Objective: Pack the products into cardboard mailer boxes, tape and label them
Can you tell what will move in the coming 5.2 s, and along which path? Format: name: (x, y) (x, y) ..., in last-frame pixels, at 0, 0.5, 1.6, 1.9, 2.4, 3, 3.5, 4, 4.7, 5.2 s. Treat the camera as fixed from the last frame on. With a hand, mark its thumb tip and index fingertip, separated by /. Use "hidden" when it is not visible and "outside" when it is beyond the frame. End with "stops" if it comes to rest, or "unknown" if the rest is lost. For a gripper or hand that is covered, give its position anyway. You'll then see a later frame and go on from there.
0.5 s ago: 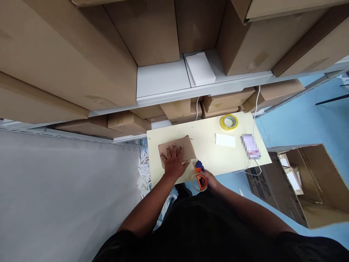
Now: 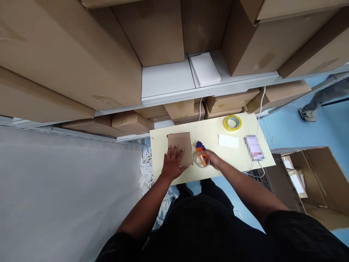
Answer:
orange and blue tape dispenser: hidden hidden (212, 175) (230, 157) (185, 91) (164, 76) stops
left hand: (187, 165)/(182, 149) (186, 169)/(183, 152) (180, 161)/(178, 149) (173, 160)/(169, 152) (169, 163)/(159, 155) (168, 166)/(163, 158) (167, 170)/(165, 159) (167, 165)/(165, 154) (184, 167)/(188, 164) (224, 147)/(226, 146)

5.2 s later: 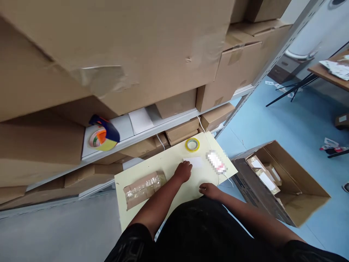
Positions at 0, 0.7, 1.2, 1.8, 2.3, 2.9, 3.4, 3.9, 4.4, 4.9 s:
white shipping label: (194, 162) (194, 162) (197, 161) (207, 159) (208, 159) (214, 165) (198, 174) (153, 200) (137, 231) (146, 228)
left hand: (189, 173)/(192, 170) (187, 167)/(189, 170) (192, 166)/(193, 167) (199, 164)/(200, 156) (198, 163)/(201, 156) (198, 164)/(201, 156) (183, 165)/(192, 174) (134, 213)/(137, 218) (103, 246)/(113, 246) (114, 243)/(123, 239)
right hand: (199, 191)/(198, 190) (204, 182)/(203, 184) (199, 172)/(200, 161) (210, 160)/(211, 164) (213, 159)/(212, 165) (219, 160)/(221, 165) (206, 169)/(206, 173) (147, 216)/(142, 190) (123, 258)/(102, 232) (134, 255)/(110, 233)

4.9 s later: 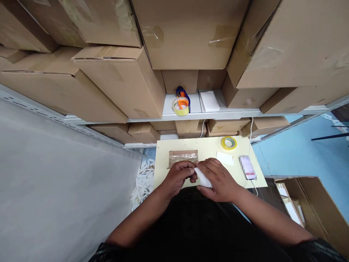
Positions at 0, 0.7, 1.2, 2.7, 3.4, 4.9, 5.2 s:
white shipping label: (202, 178) (205, 180) (202, 181) (197, 171) (193, 171) (187, 160) (189, 160)
left hand: (196, 170)/(196, 173) (199, 170)/(198, 173) (198, 173)/(197, 177) (132, 182)/(133, 180) (177, 175)/(175, 179) (175, 162)/(172, 157) (174, 162)/(174, 159)
right hand: (199, 188)/(195, 162) (203, 187)/(198, 164) (197, 195)/(197, 165) (187, 172)/(190, 174) (196, 166)/(199, 168) (195, 160)/(196, 159) (198, 159)/(197, 159)

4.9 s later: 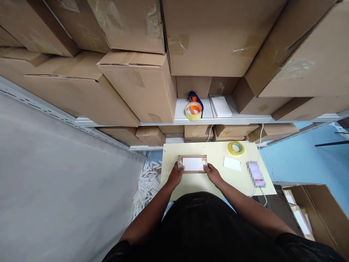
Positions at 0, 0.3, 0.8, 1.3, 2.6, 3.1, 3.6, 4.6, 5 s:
small brown cardboard mailer box: (193, 164) (194, 164) (196, 159) (218, 156) outside (303, 218) (303, 218) hidden hidden
white shipping label: (193, 164) (195, 164) (197, 158) (216, 154) outside (304, 218) (304, 218) hidden hidden
left hand: (183, 166)/(180, 161) (184, 166)/(182, 163) (182, 164)/(181, 159) (210, 165)/(207, 156) outside outside (341, 210)/(324, 206) (225, 219)/(222, 213) outside
right hand: (204, 165)/(204, 164) (208, 163)/(205, 164) (213, 162)/(209, 161) (253, 172)/(243, 165) unknown

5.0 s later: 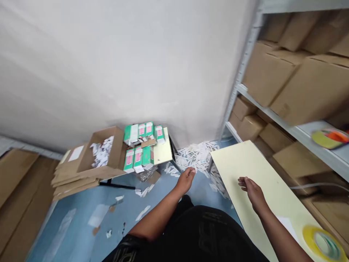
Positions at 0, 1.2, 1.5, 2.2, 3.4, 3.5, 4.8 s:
green and pink product box: (149, 130) (149, 130) (150, 130) (149, 127) (188, 151) (198, 154) (269, 193)
left hand: (194, 170)/(195, 171) (148, 133)/(145, 131) (153, 131)/(148, 129) (148, 130)/(143, 126) unknown
right hand: (245, 177)/(239, 179) (163, 137)/(166, 142) (168, 134)/(170, 138) (163, 135)/(165, 138) (181, 157)/(190, 153) (192, 163)/(201, 159) unknown

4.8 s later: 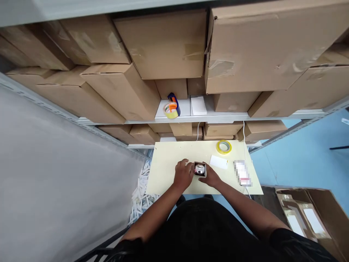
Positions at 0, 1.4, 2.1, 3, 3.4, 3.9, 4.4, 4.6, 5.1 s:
green and pink product box: (200, 170) (199, 171) (194, 165) stops
pink bottle with silver lid: (200, 170) (195, 165) (178, 164) (195, 181) (179, 189) (160, 201) (163, 197) (167, 188) (175, 178)
left hand: (191, 171)/(194, 167) (197, 170)/(193, 163) (174, 163)/(175, 151) (190, 177)/(192, 161) (178, 188)/(173, 170) (157, 211)/(160, 179) (157, 200)/(164, 178) (170, 202)/(163, 172) (179, 197)/(174, 171)

